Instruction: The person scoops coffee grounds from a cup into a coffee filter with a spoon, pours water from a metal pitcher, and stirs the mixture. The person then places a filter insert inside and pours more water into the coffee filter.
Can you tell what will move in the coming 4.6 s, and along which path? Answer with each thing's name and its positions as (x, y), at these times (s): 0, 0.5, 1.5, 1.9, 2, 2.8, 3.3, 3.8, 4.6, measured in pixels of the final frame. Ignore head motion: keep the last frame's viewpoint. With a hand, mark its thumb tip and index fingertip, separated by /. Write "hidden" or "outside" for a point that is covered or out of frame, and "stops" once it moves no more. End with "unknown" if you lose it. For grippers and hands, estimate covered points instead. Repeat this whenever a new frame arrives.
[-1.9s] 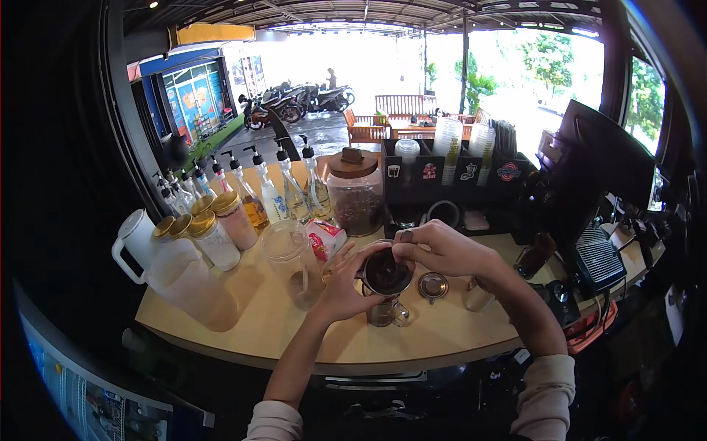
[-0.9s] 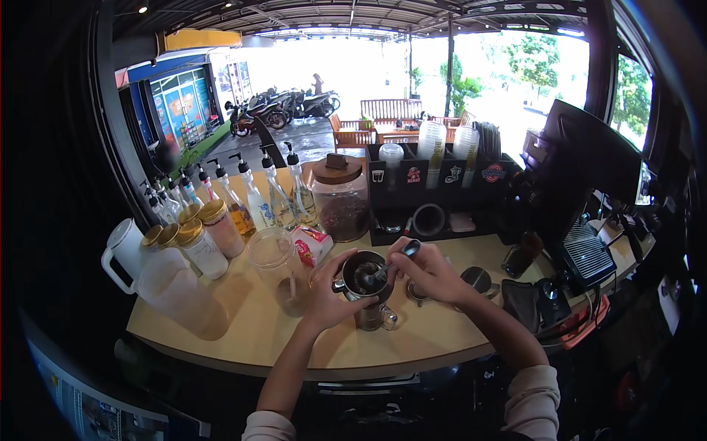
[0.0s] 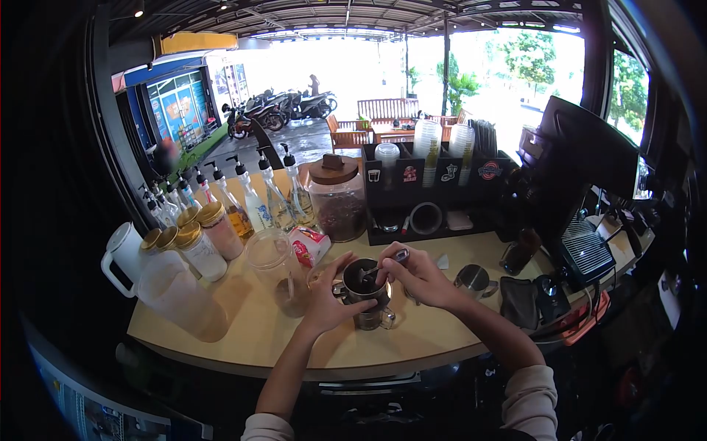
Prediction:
metal spoon: (384, 266) (381, 270) (348, 256) (340, 256) (339, 257) (335, 253) (339, 254) (333, 253) (330, 258)
small metal pitcher: (471, 282) (471, 282) (467, 280) (427, 248) (413, 246) (381, 241) (380, 242) (377, 244) (387, 237)
left hand: (373, 300)/(348, 252) (372, 275)/(370, 267) (351, 254)/(348, 249) (339, 250)/(338, 243) (337, 250)/(335, 242) (335, 248)/(334, 240) (338, 248)/(337, 240) (331, 247)/(330, 240) (328, 252)/(329, 245)
right hand: (385, 261)/(381, 267) (381, 280)/(377, 264) (485, 277)/(484, 285) (449, 238)/(457, 242) (437, 232)/(446, 234) (390, 229)/(406, 224) (388, 231)/(403, 227) (385, 231)/(399, 225) (396, 224)/(409, 219)

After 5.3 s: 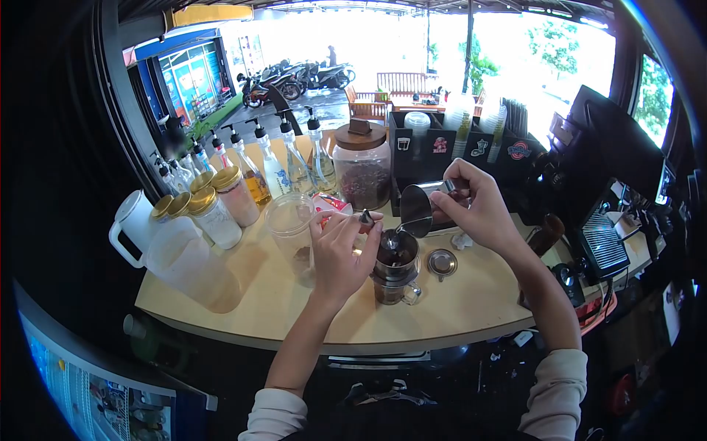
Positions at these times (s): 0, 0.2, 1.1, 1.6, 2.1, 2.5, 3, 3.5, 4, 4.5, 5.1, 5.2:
steel drip coffee filter: (395, 258) (395, 258) (395, 258) (395, 258) (393, 254) (391, 252) (395, 247) (393, 247) (391, 244) stops
metal spoon: (378, 230) (373, 232) (380, 233) (416, 242) (412, 254) (411, 253) (422, 251) (418, 245) (428, 252) (427, 258) (425, 258) (427, 248)
small metal pitcher: (426, 208) (437, 209) (482, 262) (492, 252) stops
left hand: (377, 227)/(375, 221) (372, 225)/(370, 219) (378, 231)/(377, 227) (408, 245)/(408, 237) (407, 274)/(381, 228) (409, 273)/(382, 228) (400, 273)/(383, 222) (396, 274)/(389, 221) (395, 273)/(386, 217) stops
right hand: (434, 196)/(448, 190) (444, 196)/(460, 193) (501, 256)/(507, 262) (447, 254)/(448, 222) (420, 258)/(418, 243) (421, 266)/(409, 254) (419, 261)/(419, 251) (425, 262)/(422, 247) (425, 258)/(425, 246) (441, 265)/(434, 257) (436, 268)/(428, 261) (437, 260)/(430, 253)

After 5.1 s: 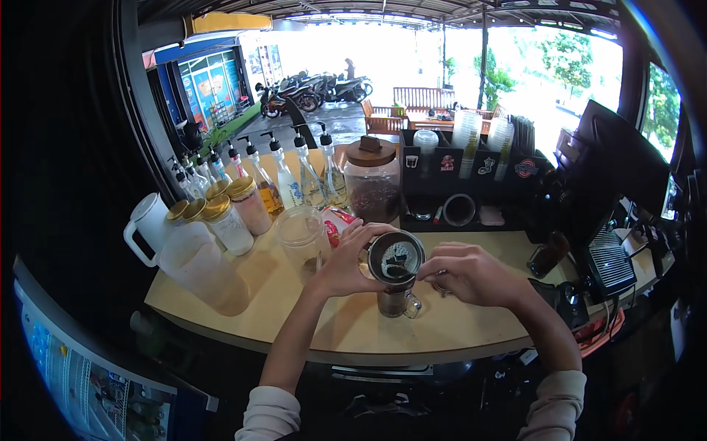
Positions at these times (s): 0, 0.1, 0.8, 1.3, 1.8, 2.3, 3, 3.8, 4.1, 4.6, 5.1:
metal spoon: (421, 272) (423, 263) (415, 254) (414, 250) (420, 253) (425, 253) (420, 247) (429, 241) (466, 265) (451, 295) (450, 295)
left hand: (392, 288)/(392, 230) (391, 286)/(390, 228) (390, 292)/(401, 242) (392, 291)/(398, 239) (406, 284)/(393, 242) (411, 283)/(394, 237) (404, 284)/(404, 233) (403, 281)/(395, 228) (400, 272)/(386, 222) (402, 274)/(384, 227) (405, 283)/(387, 238)
right hand: (432, 283)/(424, 275) (432, 275)/(426, 268) (421, 257)/(415, 254) (417, 251)/(413, 248) (420, 254)/(416, 254) (427, 254)/(424, 253) (419, 257)/(415, 251) (446, 241)/(437, 239) (479, 272)/(475, 267) (457, 312)/(450, 305) (461, 311)/(456, 302)

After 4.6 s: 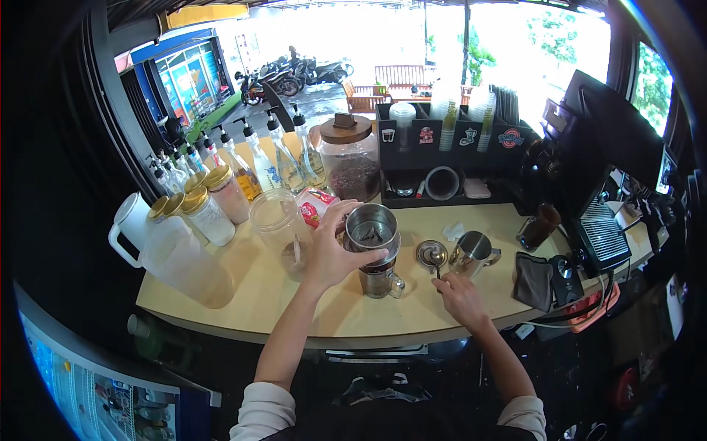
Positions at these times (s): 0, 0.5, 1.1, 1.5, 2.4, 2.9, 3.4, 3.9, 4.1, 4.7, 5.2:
small metal pitcher: (471, 254) (471, 254) (472, 249) (440, 199) (353, 174) (355, 174) (361, 172) (371, 180) (380, 191) (474, 251) (482, 258)
right hand: (444, 290)/(437, 282) (449, 289)/(443, 279) (492, 251)/(489, 256) (480, 209)/(486, 215) (402, 167)/(420, 163) (396, 167)/(415, 161) (393, 162)/(412, 158) (407, 167)/(428, 162) (420, 174)/(440, 172) (499, 243)/(505, 252) (507, 259)/(505, 268)

